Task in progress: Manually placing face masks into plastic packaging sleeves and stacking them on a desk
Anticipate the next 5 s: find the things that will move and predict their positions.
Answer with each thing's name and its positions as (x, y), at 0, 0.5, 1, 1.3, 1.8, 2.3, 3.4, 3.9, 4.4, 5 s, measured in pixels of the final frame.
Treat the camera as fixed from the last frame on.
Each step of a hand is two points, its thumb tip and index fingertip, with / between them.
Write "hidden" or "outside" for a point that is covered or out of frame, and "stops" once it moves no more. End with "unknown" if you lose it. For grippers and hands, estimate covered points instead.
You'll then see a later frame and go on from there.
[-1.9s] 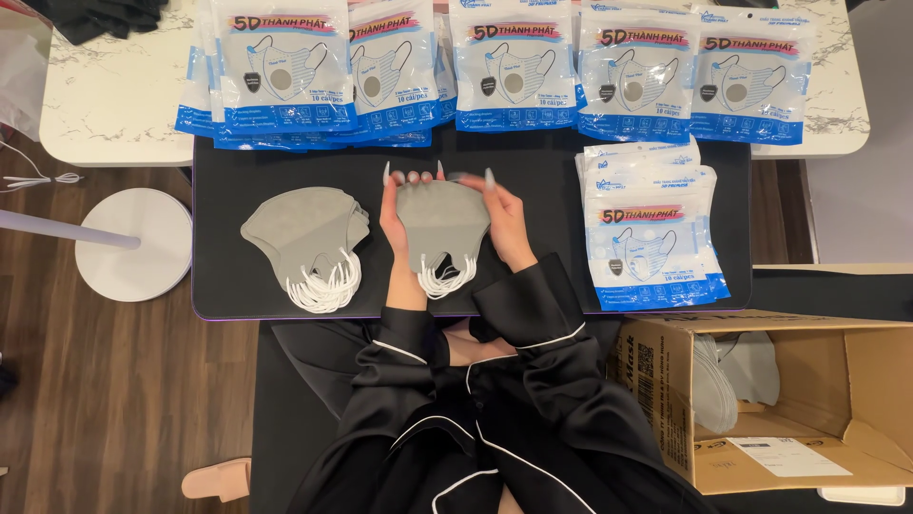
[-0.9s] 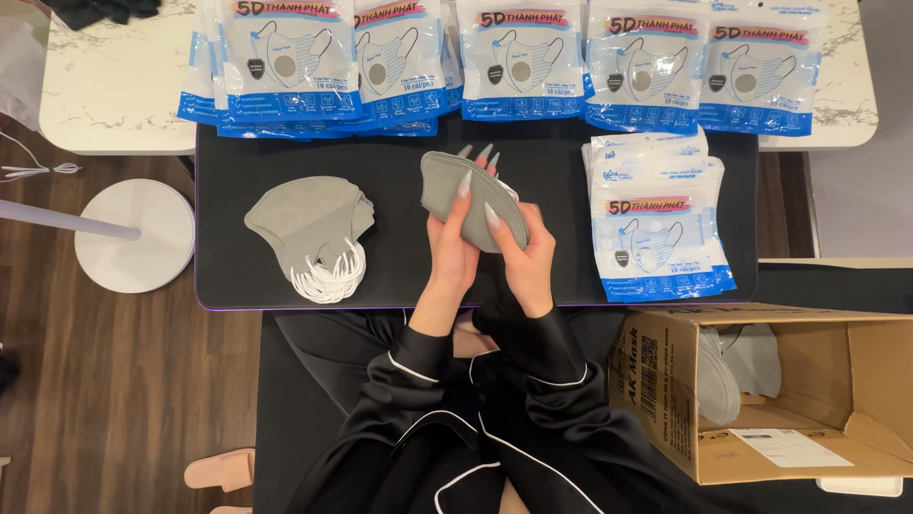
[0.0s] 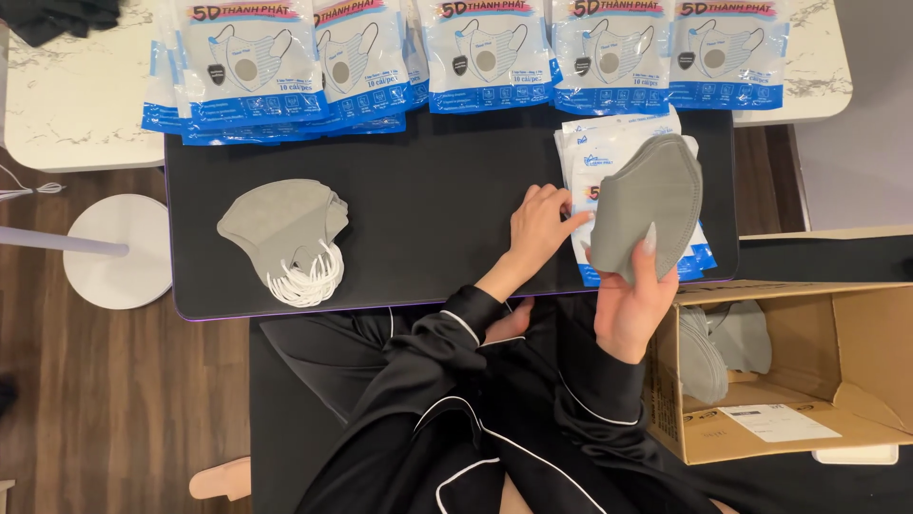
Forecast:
stack of grey face masks: (649, 207) (587, 225) (534, 266) (544, 270) (524, 265) (510, 278) hidden (484, 220) hidden hidden
blue and white plastic mask sleeve: (588, 214) (522, 208) (479, 213) (452, 221) (427, 204) (435, 188) (491, 229) (474, 247) (491, 276) (495, 336)
left hand: (595, 217)/(565, 218) (474, 190)/(480, 178) (455, 191)/(447, 175) (459, 233)/(458, 203) (429, 201)/(424, 182) (439, 216)/(453, 179) (504, 268)/(508, 215) (471, 247)/(429, 179) (468, 257)/(455, 269) (503, 317)/(481, 320)
right hand: (653, 234)/(648, 218) (598, 236)/(611, 212) (539, 246)/(538, 253) (541, 245)/(540, 251) (531, 252)/(527, 253) (519, 297)/(527, 276) (516, 240)/(507, 233) (509, 326)/(580, 210) (551, 300)/(549, 223) (501, 332)/(537, 340)

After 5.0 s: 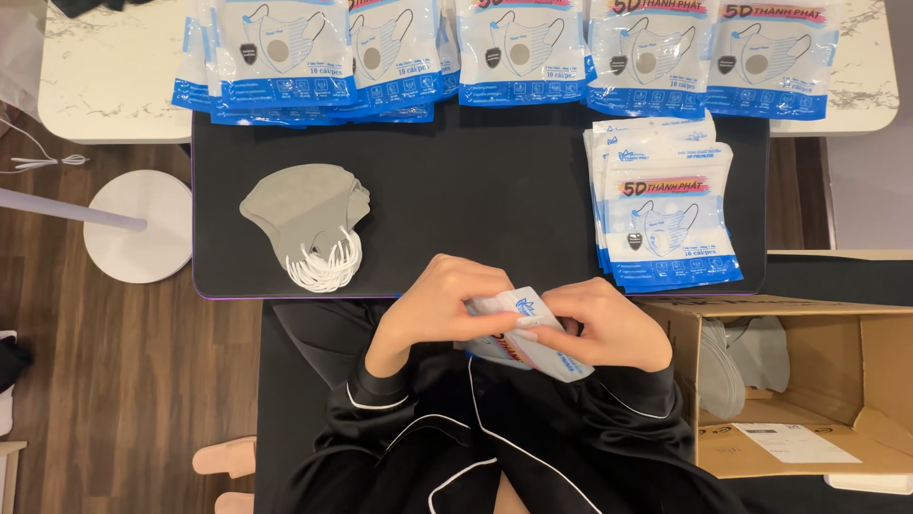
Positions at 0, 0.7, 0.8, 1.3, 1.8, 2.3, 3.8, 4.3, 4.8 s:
blue and white plastic mask sleeve: (522, 334) (490, 347) (499, 342) (489, 328) (534, 256) (829, 63) (784, 55) stops
grey face mask: (301, 210) (301, 210) (301, 210) (301, 210) (301, 210) (301, 210) (263, 212) (416, 176) (486, 159)
left hand: (524, 316)/(501, 317) (500, 323)/(481, 332) (498, 323)/(472, 330) (464, 295)/(459, 320) (349, 276)/(384, 188) (367, 240)/(380, 219) (237, 224)/(243, 254) (388, 189)/(383, 209) (446, 179)/(437, 163)
right hand: (521, 331)/(557, 341) (516, 342)/(557, 343) (514, 346)/(558, 355) (519, 343)/(552, 349) (579, 288)/(588, 271) (879, 73)/(903, 63) (508, 131)/(495, 121) (518, 136)/(491, 128) (509, 143)/(503, 140)

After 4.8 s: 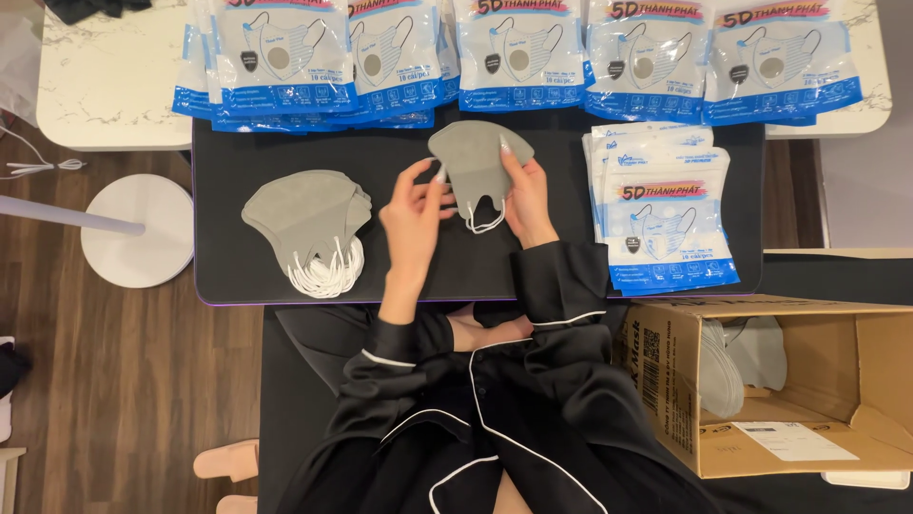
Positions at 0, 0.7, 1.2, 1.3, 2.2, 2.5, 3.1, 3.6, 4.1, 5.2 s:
grey face mask: (302, 216) (296, 215) (279, 221) (276, 223) (450, 168) (463, 167) (466, 166) (465, 166) (467, 167) hidden
grey face mask: hidden hidden hidden hidden (300, 217) (300, 217) (300, 217) (301, 217) (262, 228) (464, 170)
left hand: (440, 181)/(430, 165) (290, 219)/(261, 239) (258, 232)/(259, 248) (252, 237)/(257, 248) (426, 177)/(418, 183) (448, 168)/(430, 173) (313, 205)/(289, 203) (294, 217)/(269, 245) (233, 233)/(242, 246) (453, 177)/(439, 175)
right hand: (502, 144)/(497, 141) (496, 145)/(491, 142) (493, 147)/(489, 143) (493, 148)/(489, 143) (495, 149)/(489, 147) (527, 143)/(496, 143) (489, 148)/(483, 142) (487, 148)/(482, 144) (488, 149)/(483, 144) (494, 165)/(489, 155)

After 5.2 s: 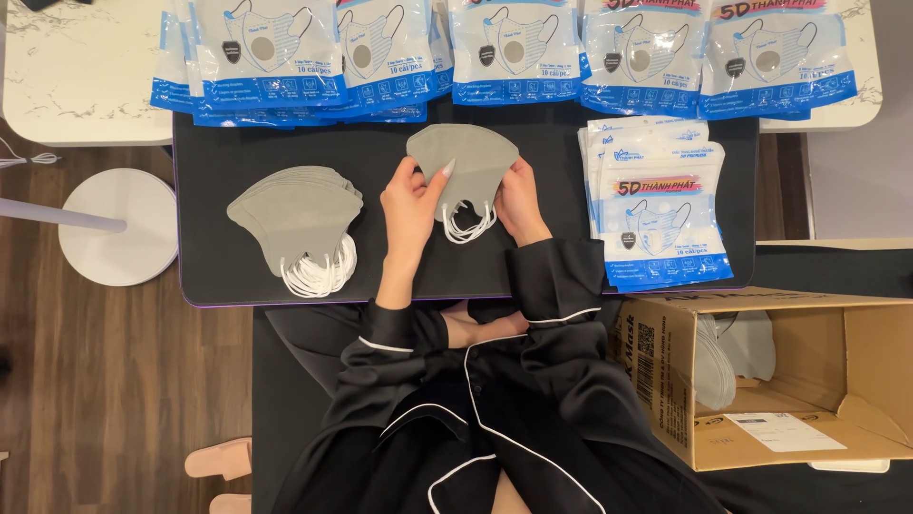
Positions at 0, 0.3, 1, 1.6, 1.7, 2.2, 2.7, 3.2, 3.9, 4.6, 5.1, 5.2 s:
grey face mask: (294, 217) (294, 217) (294, 217) (279, 221) (262, 226) (319, 190) (443, 165) (448, 164) stops
left hand: (449, 171)/(435, 170) (440, 170)/(427, 167) (277, 206)/(241, 233) (250, 228)/(249, 251) (230, 234)/(230, 245) (286, 210)/(288, 216) (440, 168)/(415, 161) (439, 167)/(414, 178) (299, 202)/(246, 208) (234, 226)/(242, 250) (231, 237)/(217, 225) (229, 235)/(221, 225)
right hand: (490, 159)/(485, 148) (537, 135)/(485, 134) (478, 144)/(474, 139) (477, 145)/(473, 140) (478, 146)/(474, 141) (481, 146)/(476, 142) (480, 151)/(475, 142) (507, 137)/(480, 138) (478, 146)/(474, 140) stops

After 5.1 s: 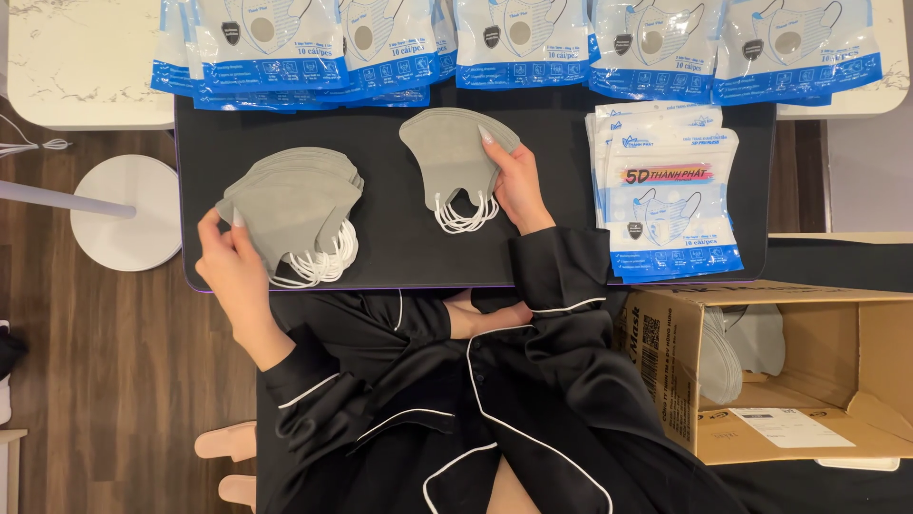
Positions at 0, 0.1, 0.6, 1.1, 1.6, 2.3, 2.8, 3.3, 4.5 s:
grey face mask: (282, 208) (282, 210) (333, 187) (463, 148) (461, 152) (463, 149) (462, 149) (462, 151) hidden
grey face mask: hidden hidden hidden (298, 199) (298, 199) (296, 201) (271, 209) (255, 172) (462, 153)
left hand: (237, 227)/(223, 215) (235, 225)/(227, 215) (278, 201)/(267, 193) (423, 147)/(417, 140) (420, 157)/(416, 163) (269, 208)/(258, 224) (225, 209)/(228, 211) (225, 205)/(208, 196) (420, 149)/(419, 145)
right hand: (483, 134)/(479, 129) (484, 134)/(480, 130) (486, 134)/(481, 130) (505, 139)/(488, 133) (487, 134)/(484, 129) (490, 129)/(485, 126) stops

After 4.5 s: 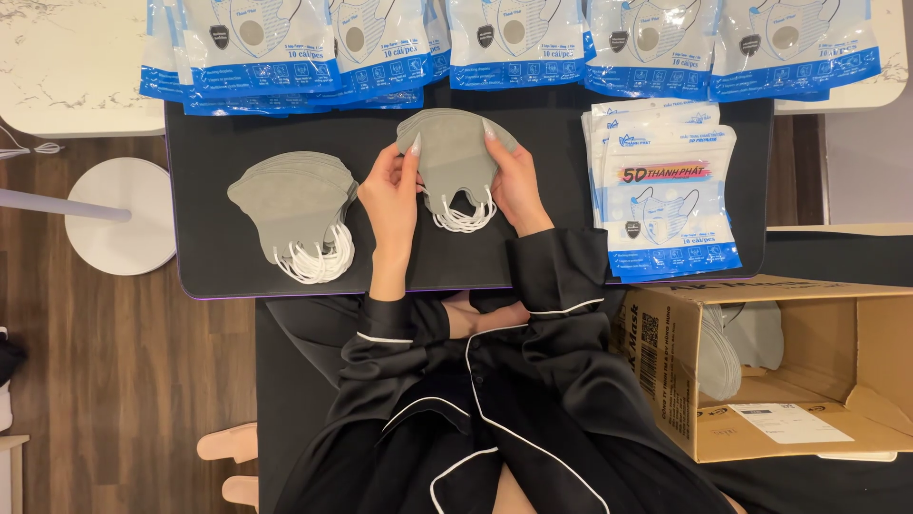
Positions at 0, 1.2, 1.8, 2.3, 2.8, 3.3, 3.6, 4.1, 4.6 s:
grey face mask: (291, 203) (274, 210) (298, 178) (446, 154) (453, 153) stops
grey face mask: hidden hidden hidden (290, 200) (290, 200) (290, 200) (290, 200) (253, 205) (348, 161)
left hand: (412, 150)/(411, 146) (234, 207)/(240, 225) (268, 199)/(253, 195) (425, 159)/(405, 141) (430, 158)/(415, 151) (378, 161)/(343, 146) (260, 195)/(226, 223) (214, 205)/(225, 228) (314, 182)/(292, 182)
right hand: (487, 126)/(476, 129) (485, 126)/(477, 127) (488, 128)/(479, 130) (487, 129)/(477, 132) (521, 116)/(483, 116) (478, 132)/(477, 124) stops

